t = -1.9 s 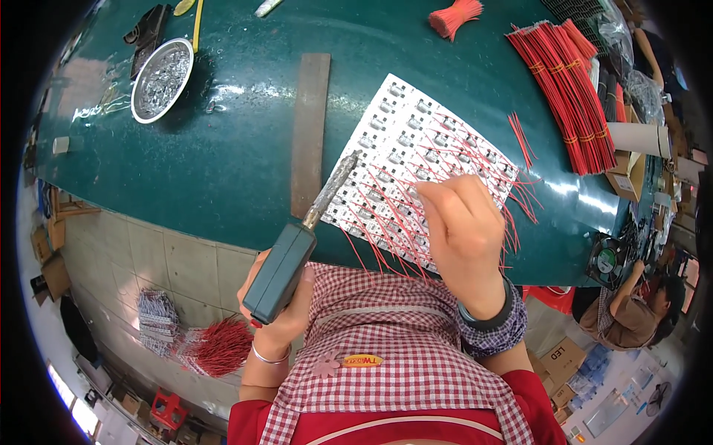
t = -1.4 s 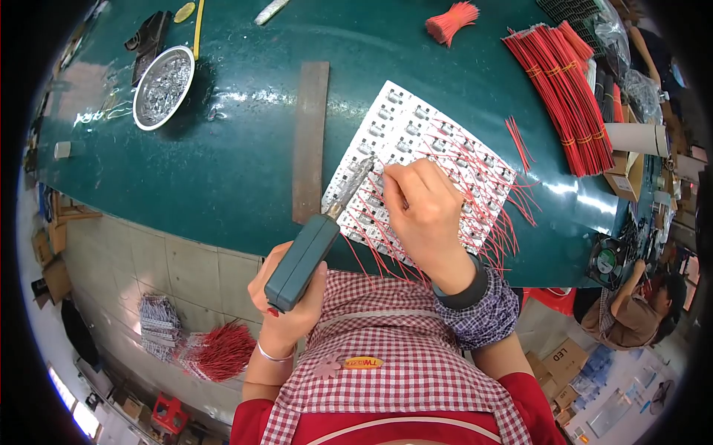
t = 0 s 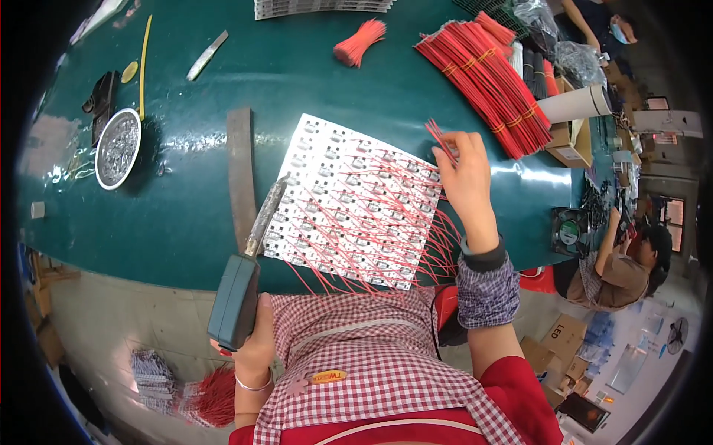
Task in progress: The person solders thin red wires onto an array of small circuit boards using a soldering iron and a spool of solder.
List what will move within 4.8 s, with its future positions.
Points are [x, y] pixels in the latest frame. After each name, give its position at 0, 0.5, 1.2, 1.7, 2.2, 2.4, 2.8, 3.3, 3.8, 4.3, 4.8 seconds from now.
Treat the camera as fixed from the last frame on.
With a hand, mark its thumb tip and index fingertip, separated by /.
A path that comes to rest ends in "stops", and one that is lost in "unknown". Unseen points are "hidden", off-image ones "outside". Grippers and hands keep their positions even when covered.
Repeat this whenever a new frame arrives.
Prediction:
dark green soldering gun: [241, 280] [245, 275] [240, 274] [239, 271] [244, 270] [241, 269] [253, 266] [264, 263] [265, 266] [253, 275] [252, 262]
few loose short red wires: [441, 141] [435, 134] [433, 131] [432, 128] [404, 134] [390, 137] [310, 186] [308, 184] [307, 185] [329, 189] [308, 177]
left hand: [262, 296]/[242, 278] [268, 295]/[245, 275] [262, 289]/[246, 279] [260, 287]/[246, 278] [263, 285]/[248, 276] [263, 287]/[246, 276] [269, 287]/[255, 274] [276, 284]/[265, 275] [275, 285]/[266, 280] [267, 293]/[255, 279] [265, 283]/[252, 267]
right hand: [438, 149]/[444, 141] [438, 136]/[446, 133] [442, 135]/[447, 130] [445, 129]/[448, 124] [436, 130]/[430, 128] [413, 142]/[405, 137] [336, 189]/[323, 182] [335, 189]/[322, 182] [335, 195]/[322, 183] [357, 197]/[344, 187] [330, 188]/[323, 181]

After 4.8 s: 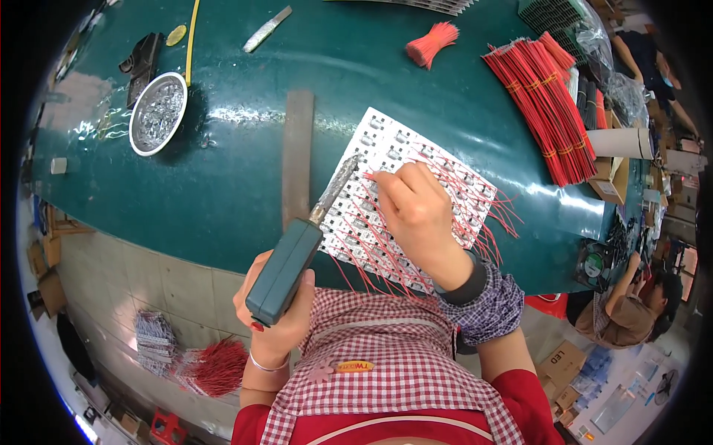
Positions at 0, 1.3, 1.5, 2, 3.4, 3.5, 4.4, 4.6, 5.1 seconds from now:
dark green soldering gun: [294, 251] [288, 256] [293, 252] [298, 241] [300, 246] [269, 276] [306, 234] [310, 229] [312, 226]
few loose short red wires: [370, 176] [368, 177] [375, 184] [379, 167] [374, 166] [374, 166] [385, 157] [380, 158] [379, 159]
left hand: [304, 274]/[294, 257] [301, 274]/[291, 261] [308, 273]/[294, 255] [311, 265]/[300, 252] [310, 274]/[303, 265] [297, 294]/[280, 278] [317, 259]/[307, 242] [317, 253]/[309, 237] [319, 249]/[311, 236]
right hand: [384, 188]/[380, 180] [380, 186]/[377, 179] [390, 195]/[387, 187] [395, 176]/[392, 170] [392, 174]/[387, 167] [392, 174]/[387, 167] [400, 173]/[397, 166] [393, 168]/[389, 163] [391, 166]/[389, 162]

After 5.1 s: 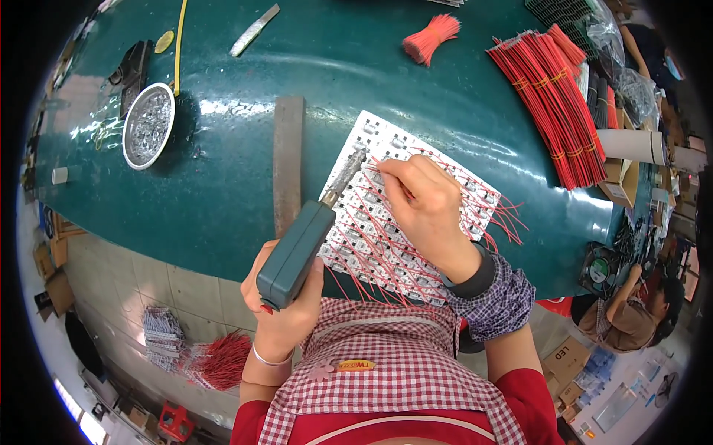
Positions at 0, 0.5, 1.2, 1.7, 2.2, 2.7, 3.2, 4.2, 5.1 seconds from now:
dark green soldering gun: [306, 237] [311, 235] [296, 243] [298, 238] [309, 228] [305, 234] [301, 239] [265, 263] [315, 219]
few loose short red wires: [375, 165] [375, 165] [377, 165] [393, 155] [383, 154] [382, 155] [381, 155] [389, 157] hidden
left hand: [314, 259]/[305, 248] [317, 260]/[310, 251] [311, 267]/[301, 254] [310, 260]/[299, 248] [317, 253]/[308, 243] [316, 259]/[309, 248] [312, 263]/[301, 245] [295, 279]/[270, 253] [320, 245]/[313, 234]
right hand: [388, 172]/[386, 168] [386, 172]/[385, 169] [390, 175]/[388, 172] [411, 164]/[409, 158] [398, 162]/[395, 158] [399, 161]/[395, 156] [397, 162]/[395, 157] [409, 171]/[403, 164] [395, 153]/[403, 158]

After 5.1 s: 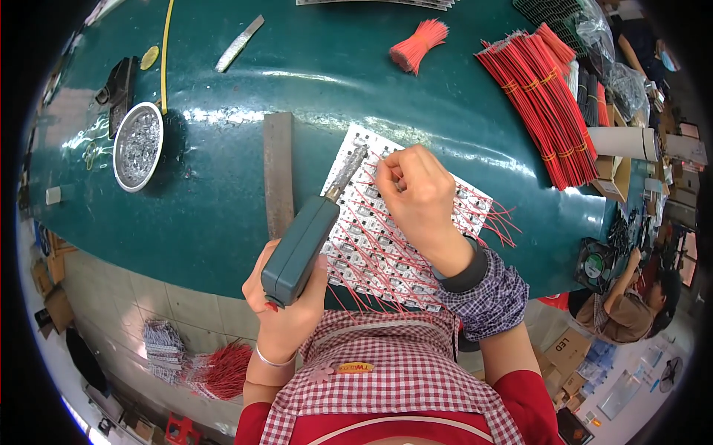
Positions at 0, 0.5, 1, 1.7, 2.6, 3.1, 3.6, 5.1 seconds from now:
dark green soldering gun: [310, 234] [315, 229] [285, 248] [307, 227] [230, 224] [226, 233] [225, 233] [315, 218]
left hand: [316, 258]/[309, 248] [321, 255]/[314, 250] [300, 266]/[289, 254] [313, 255]/[305, 247] [265, 259]/[231, 230] [264, 261]/[227, 235] [264, 260]/[229, 236] [327, 248]/[315, 233]
right hand: [386, 163]/[395, 168] [386, 163]/[395, 168] [386, 162]/[393, 167] [384, 161]/[393, 166] [447, 124]/[450, 122] [420, 77]/[417, 73] [381, 81]/[381, 74] [388, 146]/[384, 139]

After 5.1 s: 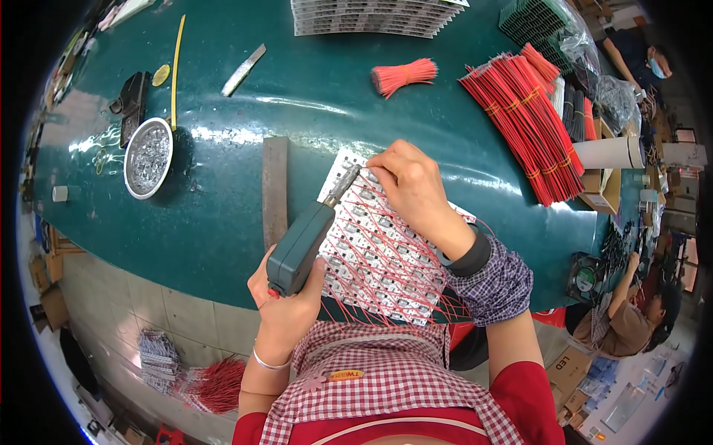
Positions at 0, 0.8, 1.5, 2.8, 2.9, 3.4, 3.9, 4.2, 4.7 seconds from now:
dark green soldering gun: [308, 234] [302, 237] [307, 237] [210, 256] [130, 280] [159, 258] [155, 302] [144, 337] [160, 415]
white circuit board panel with red wires: [383, 237] [383, 237] [383, 237] [383, 237] [383, 237] [385, 231] [391, 269] [430, 270] [146, 257]
left hand: [317, 261]/[306, 247] [312, 265]/[301, 253] [315, 264]/[306, 258] [230, 272]/[207, 266] [165, 275]/[141, 270] [189, 262]/[178, 251] [184, 301]/[172, 291] [164, 326]/[153, 321] [160, 394]/[154, 396]
right hand: [376, 169]/[373, 162] [376, 182]/[374, 180] [376, 191]/[367, 182] [401, 196]/[396, 179] [422, 199]/[420, 177] [421, 214]/[432, 179] [437, 271]/[439, 235] [490, 267]/[487, 220] [169, 237]/[168, 215]

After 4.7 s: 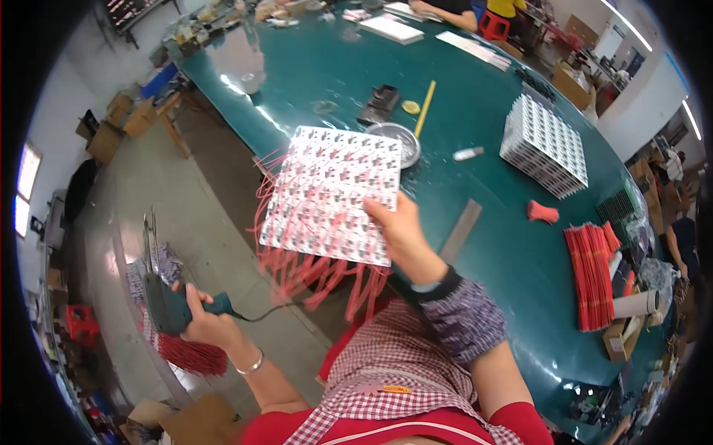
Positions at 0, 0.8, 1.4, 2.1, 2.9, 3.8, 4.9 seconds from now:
dark green soldering gun: [165, 298] [199, 282] [253, 244] [260, 255] [316, 256] [281, 254] [299, 248]
white circuit board panel with red wires: [333, 195] [290, 149] stops
white circuit board panel without wires: [554, 139] [554, 139] [554, 140] [557, 188] [492, 298] [480, 300] [480, 300]
flat brown metal bar: [459, 234] [459, 234] [459, 234] [459, 234] [459, 234] [446, 241] [460, 250]
left hand: [192, 286]/[181, 281] [225, 281]/[214, 274] [282, 254]/[271, 243] [290, 263]/[280, 251] [344, 270]/[335, 254] [312, 263]/[301, 253] [326, 262]/[315, 248]
right hand: [365, 201]/[369, 189] [333, 171]/[338, 152] [543, 177]/[547, 154] [539, 211]/[540, 200] [467, 332]/[478, 302] [444, 246]/[437, 238] [473, 280]/[465, 256]

